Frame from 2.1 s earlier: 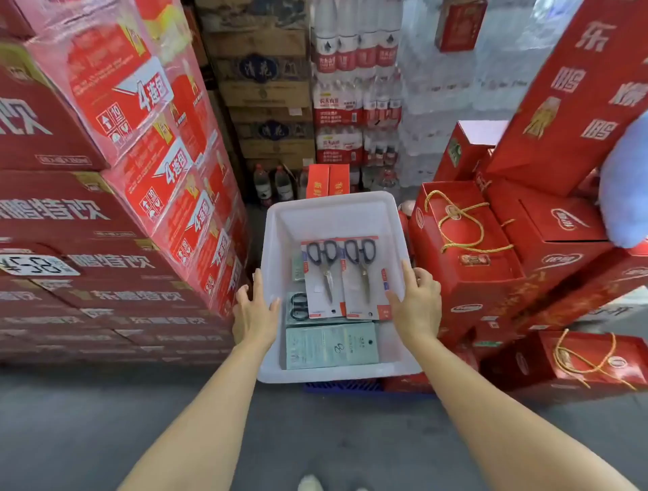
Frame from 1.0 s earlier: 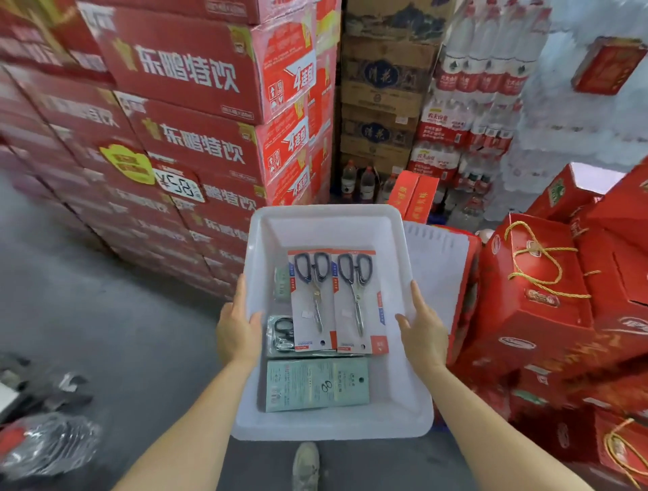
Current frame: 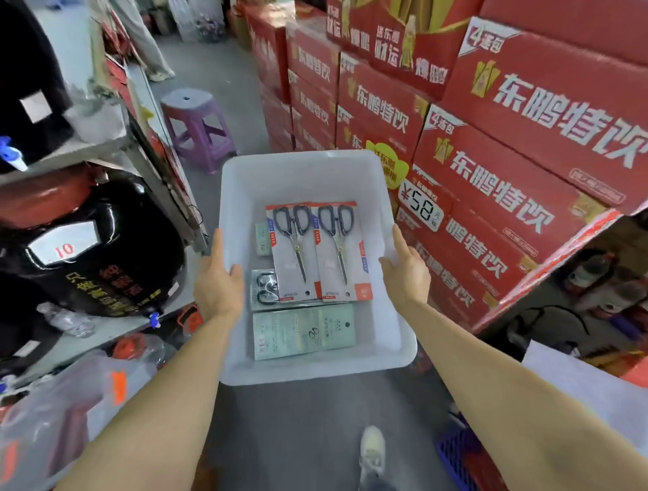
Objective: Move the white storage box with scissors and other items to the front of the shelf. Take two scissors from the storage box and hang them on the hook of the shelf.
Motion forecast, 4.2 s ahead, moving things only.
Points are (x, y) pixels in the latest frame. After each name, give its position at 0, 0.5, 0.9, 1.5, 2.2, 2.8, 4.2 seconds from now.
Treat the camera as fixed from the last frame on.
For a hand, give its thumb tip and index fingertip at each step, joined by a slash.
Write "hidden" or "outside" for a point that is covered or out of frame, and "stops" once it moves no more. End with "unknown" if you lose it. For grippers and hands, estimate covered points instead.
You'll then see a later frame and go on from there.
white plastic storage box: (312, 266) (272, 167) (236, 112) (208, 67) (188, 61) (183, 71) (185, 85)
scissors on red and white card: (294, 252) (256, 163) (221, 110) (197, 66) (179, 59) (174, 70) (181, 94)
scissors on red and white card: (340, 250) (292, 161) (253, 111) (221, 68) (200, 62) (191, 71) (195, 89)
left hand: (233, 264)/(217, 229) (208, 178)/(194, 151) (183, 121)/(167, 99) (168, 76)/(153, 59) (157, 65)/(146, 53) (157, 79)/(146, 69) (177, 95)/(174, 96)
right hand: (387, 258)/(399, 223) (325, 155)/(328, 129) (280, 102)/(281, 81) (241, 59)/(239, 43) (214, 55)/(216, 45) (204, 66)/(205, 57) (201, 92)/(194, 94)

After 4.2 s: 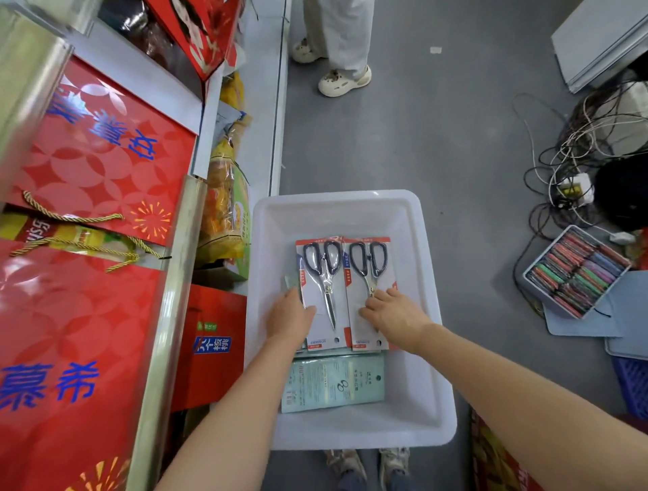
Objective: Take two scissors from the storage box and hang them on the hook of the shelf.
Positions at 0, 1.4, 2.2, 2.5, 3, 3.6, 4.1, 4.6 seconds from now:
scissors on red and white card: (324, 294) (423, 249) (447, 255) (429, 262) (392, 279) (376, 249) (175, 86) hidden
scissors on red and white card: (372, 292) (373, 291) (366, 291) (334, 334) (332, 306) (299, 245) outside hidden
left hand: (313, 306)/(303, 294) (364, 310)/(339, 304) (348, 268)/(343, 270) (340, 273)/(345, 271) (330, 303)/(295, 313) (269, 240)/(266, 234) outside unknown
right hand: (388, 323)/(365, 311) (451, 252)/(456, 268) (473, 258)/(473, 278) (454, 266)/(458, 286) (415, 278)/(419, 295) (403, 252)/(420, 274) (241, 75)/(258, 132) unknown

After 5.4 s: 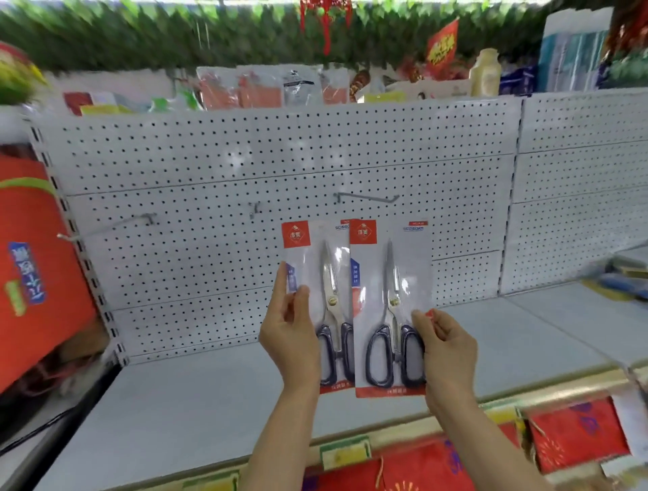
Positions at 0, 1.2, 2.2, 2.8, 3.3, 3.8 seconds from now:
scissors on red and white card: (392, 307) (327, 289) (268, 286) (263, 275) (266, 272) (248, 259)
scissors on red and white card: (326, 305) (261, 287) (247, 269) (247, 269) (247, 269) hidden
left hand: (304, 286)/(282, 264) (234, 272)/(213, 253) (252, 227)/(240, 196) (257, 241)/(244, 206) (257, 253)/(239, 205) (334, 284)/(316, 219)
right hand: (414, 310)/(415, 327) (346, 291)/(347, 309) (285, 287)/(298, 307) (278, 282)/(284, 296) (285, 283)/(298, 273) (355, 281)/(372, 249)

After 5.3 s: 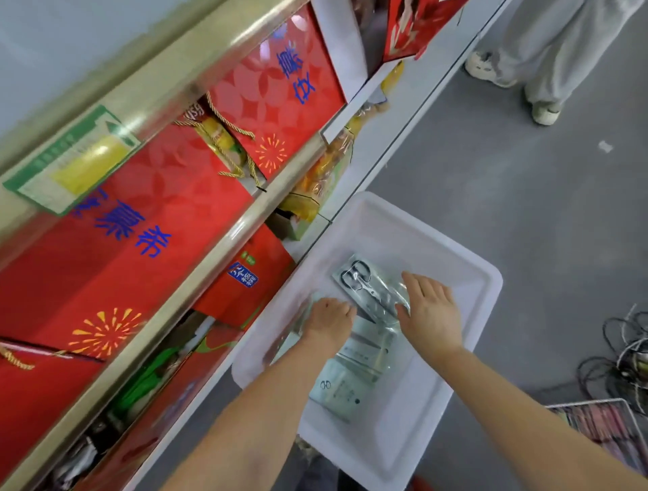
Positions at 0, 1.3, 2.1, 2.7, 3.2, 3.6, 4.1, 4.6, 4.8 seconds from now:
scissors in pale green pack: (344, 339) (301, 259) hidden hidden hidden hidden hidden hidden hidden
left hand: (332, 328)/(344, 310) (308, 272)/(293, 258) unknown
right hand: (405, 309)/(409, 281) (385, 292)/(401, 298) unknown

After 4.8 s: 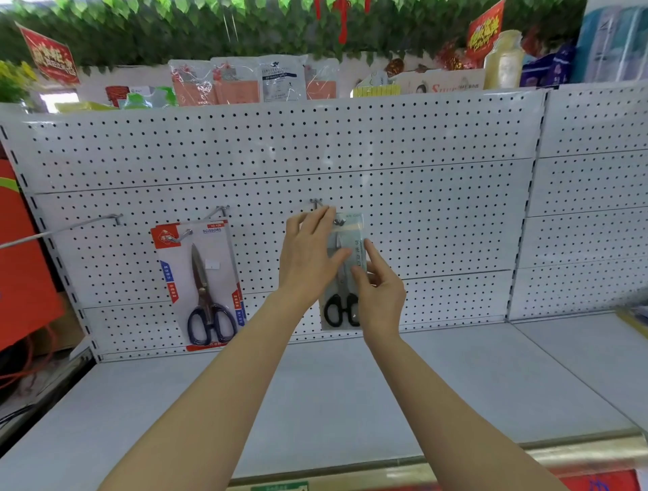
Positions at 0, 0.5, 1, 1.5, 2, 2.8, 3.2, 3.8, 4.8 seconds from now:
scissors in pale green pack: hidden hidden hidden hidden outside outside outside outside (431, 323)
scissors in pale green pack: hidden hidden outside outside outside outside outside outside (365, 290)
left hand: (348, 245)/(328, 204) (352, 243)/(329, 194) (511, 390)/(499, 321) outside outside outside outside outside (373, 293)/(325, 253)
right hand: (356, 265)/(368, 239) (378, 260)/(400, 228) (545, 377)/(577, 328) outside outside outside outside outside (462, 327)/(485, 290)

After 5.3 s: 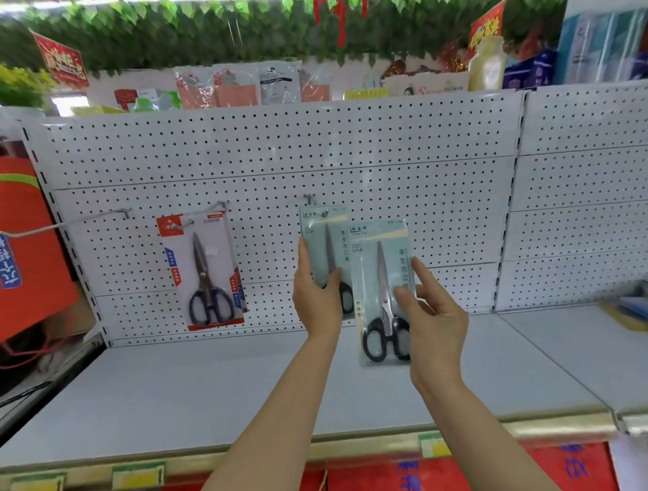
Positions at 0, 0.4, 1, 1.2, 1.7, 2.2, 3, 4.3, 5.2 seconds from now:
scissors in pale green pack: (382, 292) (346, 270) (330, 261) (332, 254) (319, 250) stops
scissors in pale green pack: (328, 262) (310, 252) hidden hidden hidden hidden hidden hidden hidden
scissors in pale green pack: hidden hidden hidden hidden hidden outside outside outside (508, 410)
scissors in pale green pack: outside outside outside outside outside outside outside outside (395, 351)
left hand: (337, 266)/(300, 237) (300, 235)/(281, 214) (330, 242)/(311, 203) (330, 241)/(311, 201) (380, 284)/(369, 230) outside outside outside (386, 353)/(363, 320)
right hand: (397, 286)/(415, 256) (359, 264)/(372, 234) (339, 255)/(350, 235) (342, 255)/(349, 235) (411, 279)/(433, 243) outside outside outside (496, 373)/(509, 341)

